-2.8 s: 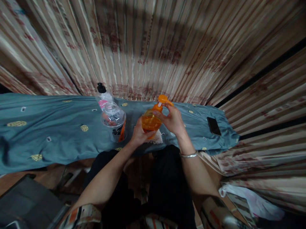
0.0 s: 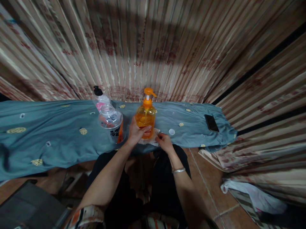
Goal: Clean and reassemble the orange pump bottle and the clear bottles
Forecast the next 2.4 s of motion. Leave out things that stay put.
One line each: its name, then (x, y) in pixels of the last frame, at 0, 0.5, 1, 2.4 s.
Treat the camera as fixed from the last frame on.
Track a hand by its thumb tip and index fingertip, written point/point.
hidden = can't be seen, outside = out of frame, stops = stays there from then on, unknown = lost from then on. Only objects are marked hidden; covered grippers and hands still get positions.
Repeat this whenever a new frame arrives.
white tissue: (151, 139) (155, 144) (154, 117) (150, 122)
right hand: (155, 138)/(157, 140) (158, 139)/(163, 144) (147, 124)/(147, 118) (144, 113)/(146, 110)

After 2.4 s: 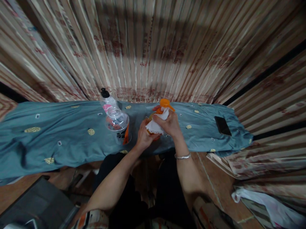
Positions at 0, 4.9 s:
orange pump bottle: (155, 118) (149, 115)
white tissue: (156, 124) (160, 130)
right hand: (150, 115)/(153, 112) (164, 121)/(148, 121)

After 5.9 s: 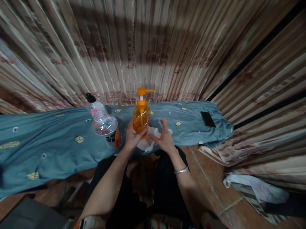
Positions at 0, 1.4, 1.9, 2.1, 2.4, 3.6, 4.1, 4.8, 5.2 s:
orange pump bottle: (141, 117) (173, 101) stops
clear bottle with pink label: (97, 110) (97, 110) (97, 110) (97, 110) (97, 110) (104, 113) (144, 120) (143, 127) (144, 127)
black bottle cap: (90, 98) (90, 98) (90, 98) (90, 98) (90, 98) (100, 99) (151, 103) (147, 114) (148, 114)
left hand: (146, 126)/(139, 118) (152, 141)/(150, 134) (149, 141)/(147, 134) (147, 138)/(144, 132) (142, 133)/(138, 127) (146, 136)/(144, 129) (148, 135)/(130, 119) (146, 130)/(142, 125) (147, 130)/(142, 124)
right hand: (147, 135)/(160, 119) (163, 109)/(175, 104) (163, 116)/(170, 109) (151, 128)/(152, 119) (148, 131)/(146, 123) (97, 106)/(99, 104) (144, 107)/(146, 106) (139, 116)/(142, 117) (142, 118)/(146, 114)

